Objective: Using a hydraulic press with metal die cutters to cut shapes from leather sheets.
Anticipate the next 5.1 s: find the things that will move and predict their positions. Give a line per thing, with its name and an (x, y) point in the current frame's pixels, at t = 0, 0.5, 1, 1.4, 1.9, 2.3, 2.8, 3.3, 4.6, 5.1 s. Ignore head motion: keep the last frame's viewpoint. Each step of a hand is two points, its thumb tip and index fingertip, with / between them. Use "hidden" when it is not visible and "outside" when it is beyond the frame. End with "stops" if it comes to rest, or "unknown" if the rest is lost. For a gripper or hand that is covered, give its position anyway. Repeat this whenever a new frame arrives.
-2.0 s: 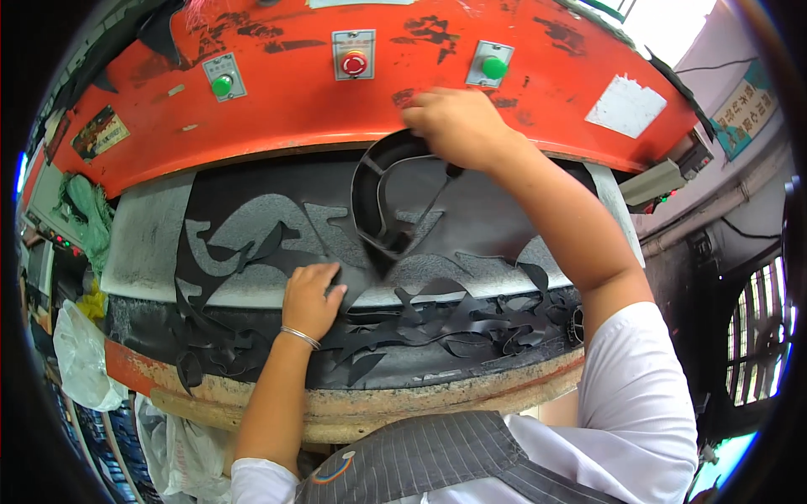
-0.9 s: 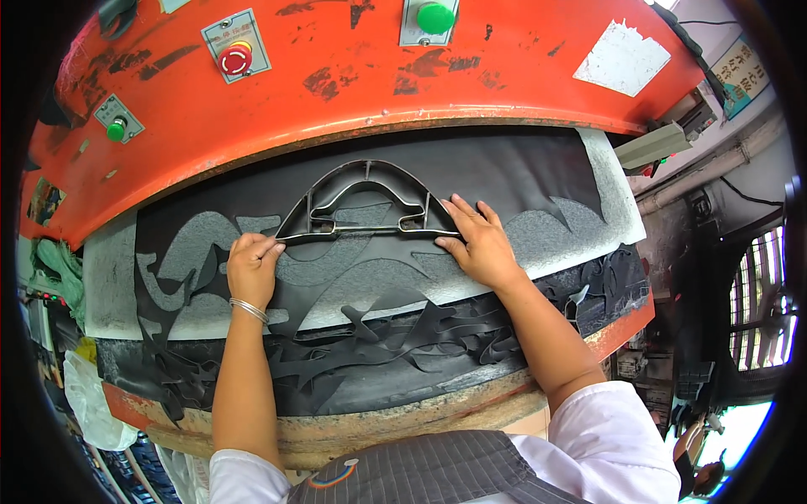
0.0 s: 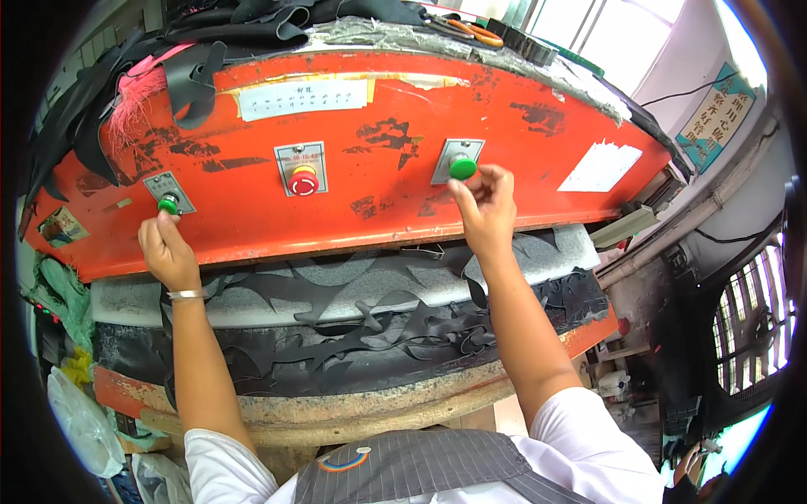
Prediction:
large arch-shaped metal die cutter: hidden hidden (429, 251) (372, 251) (451, 329) (508, 271) (465, 239) (452, 237) hidden hidden
left hand: (167, 210)/(176, 221) (364, 405)/(353, 406) (390, 418)/(379, 418) (394, 395)/(384, 404) (410, 336)/(394, 305) (528, 312)/(515, 295) (462, 299)/(455, 288) (441, 277)/(429, 270) (178, 247)/(147, 228) (454, 416)/(447, 408)
right hand: (452, 189)/(475, 174) (406, 412)/(405, 383) (411, 432)/(404, 415) (391, 272)/(406, 235) (459, 308)/(456, 279) (517, 360)/(511, 297) (498, 278)/(481, 248) (484, 267)/(473, 234) (446, 197)/(464, 180) (485, 420)/(477, 395)

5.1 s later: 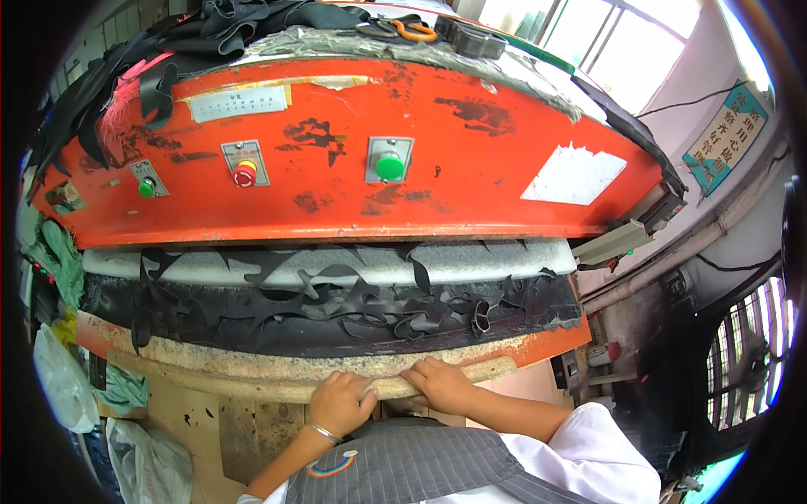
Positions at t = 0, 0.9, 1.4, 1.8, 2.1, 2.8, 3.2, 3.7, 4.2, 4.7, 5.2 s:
large arch-shaped metal die cutter: hidden (427, 198) (400, 313) (419, 362) (387, 405) (390, 360) (401, 382) (437, 346) (451, 350) (404, 374) (459, 213)
bunch of curved black leather cutouts: hidden hidden hidden (378, 372) (361, 404) outside outside outside hidden hidden hidden
left hand: (375, 393)/(370, 384) (399, 321)/(399, 317) (371, 348)/(373, 327) (402, 374)/(348, 358) (379, 407)/(383, 400) outside outside outside outside (302, 475)/(290, 469) (352, 268)/(348, 259)
right hand: (410, 405)/(405, 378) (399, 240)/(399, 215) (413, 376)/(402, 351) (442, 406)/(419, 390) (429, 432)/(417, 411) (416, 370)/(420, 352) (385, 346)/(370, 346) (404, 311)/(384, 323) (438, 317)/(407, 342) (401, 317)/(376, 313) (476, 214)/(481, 206)

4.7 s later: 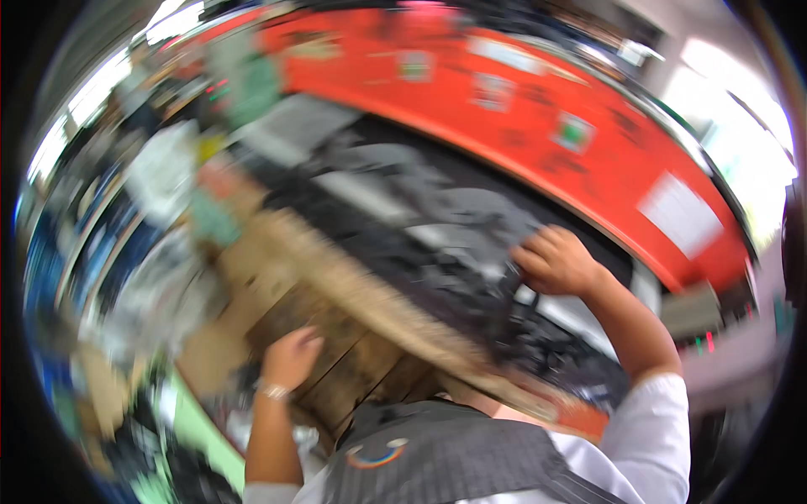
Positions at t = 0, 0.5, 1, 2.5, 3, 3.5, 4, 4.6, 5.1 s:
large arch-shaped metal die cutter: (513, 309) (604, 260) (605, 245) hidden hidden (603, 248) (607, 263) (467, 290) (480, 284)
left hand: (322, 340)/(315, 329) (517, 227)/(518, 220) (541, 227)/(538, 220) (413, 99)/(410, 85) (461, 288)/(455, 288) (472, 288)/(468, 280) (472, 331)/(470, 299) (423, 248)/(428, 247) (419, 270)/(426, 263)
right hand: (534, 277)/(524, 256) (612, 273)/(618, 273) (600, 287)/(619, 270) (571, 186)/(587, 186) (486, 341)/(499, 324) (569, 306)/(584, 290) (607, 296)/(627, 280) (487, 326)/(507, 303) (483, 326)/(508, 304)

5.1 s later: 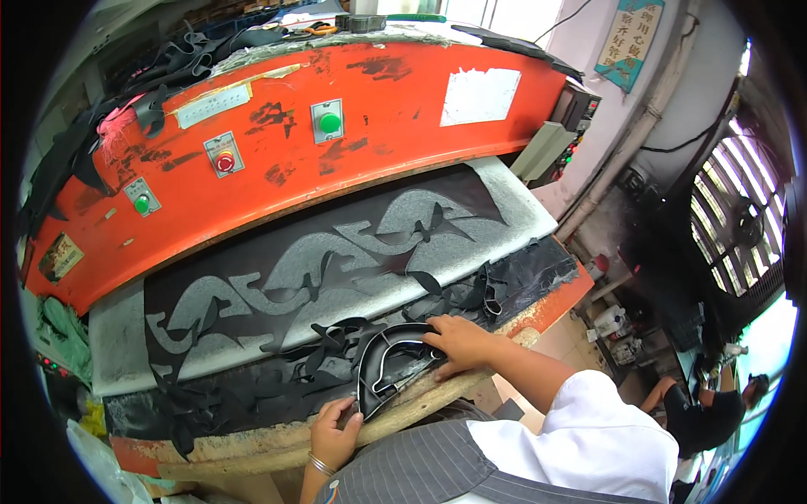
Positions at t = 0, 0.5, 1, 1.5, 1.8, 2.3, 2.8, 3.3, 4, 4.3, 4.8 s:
large arch-shaped metal die cutter: (396, 364) (452, 225) (455, 180) (459, 176) (460, 171) (461, 173) (440, 180) (456, 182) hidden hidden hidden
left hand: (356, 414)/(349, 400) (361, 413)/(354, 412) (353, 410)/(344, 413) (339, 414)/(327, 425) (324, 416)/(316, 431) (320, 366)/(310, 382) (393, 179)/(373, 167) (406, 179)/(384, 175) (176, 272)/(149, 285) (127, 291)/(104, 289) (127, 283)/(103, 281)
right hand: (435, 371)/(425, 335) (470, 264)/(489, 247) (463, 210)/(481, 201) (480, 222)/(482, 192) (482, 217)/(481, 202) (479, 215)/(481, 205) (487, 213)/(489, 204) (492, 217)/(495, 208) (401, 215)/(409, 188) (326, 176)/(342, 171) (335, 180)/(348, 167)

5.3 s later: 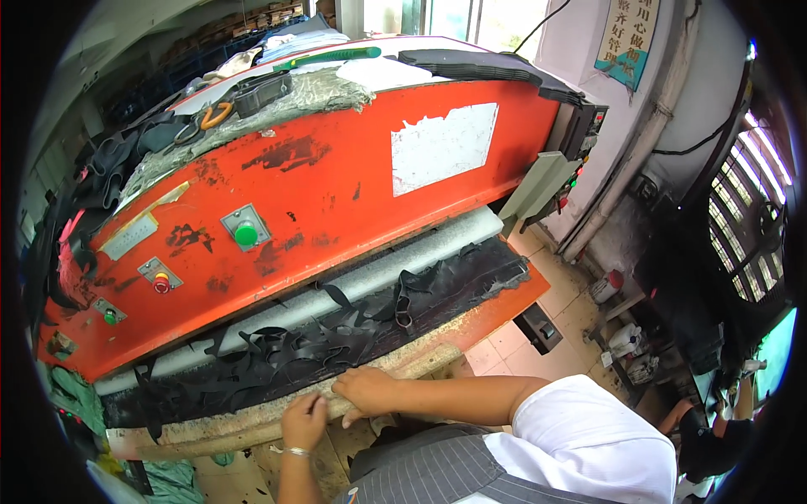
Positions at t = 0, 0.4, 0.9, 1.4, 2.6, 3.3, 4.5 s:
large arch-shaped metal die cutter: hidden hidden (412, 222) (404, 218) outside (355, 455) (288, 428)
small metal die cutter: (402, 311) (402, 311) (402, 311) (402, 311) (402, 311) hidden (452, 360)
left hand: (317, 401)/(315, 396) (329, 401)/(326, 405) (354, 450)/(350, 455) (356, 453)/(352, 459) outside outside (277, 380)/(278, 378)
right hand: (348, 420)/(342, 392) (357, 416)/(350, 397) (410, 244)/(420, 231) (430, 225)/(442, 220) outside (339, 451)/(353, 440) (456, 348)/(435, 351)

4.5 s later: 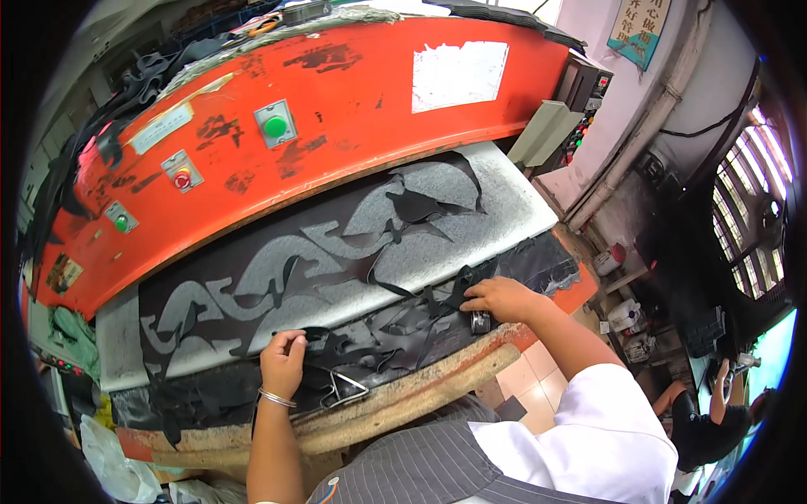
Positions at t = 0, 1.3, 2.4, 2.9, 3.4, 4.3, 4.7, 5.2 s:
small metal die cutter: (480, 320) (494, 185) (450, 183) hidden hidden (437, 178) (450, 182) (511, 138)
left hand: (300, 339)/(301, 336) (326, 328)/(326, 325) (197, 284)/(187, 274) (166, 340)/(158, 332) (340, 430)/(335, 426) (338, 452)/(328, 440) (345, 441)/(339, 448) (350, 445)/(344, 448)
right hand: (486, 308)/(465, 310) (495, 190)/(497, 196) (395, 193)/(405, 180) (310, 195)/(325, 181) (362, 254)/(372, 248) (434, 186)/(448, 183) (451, 186)/(464, 180) (503, 139)/(513, 138)

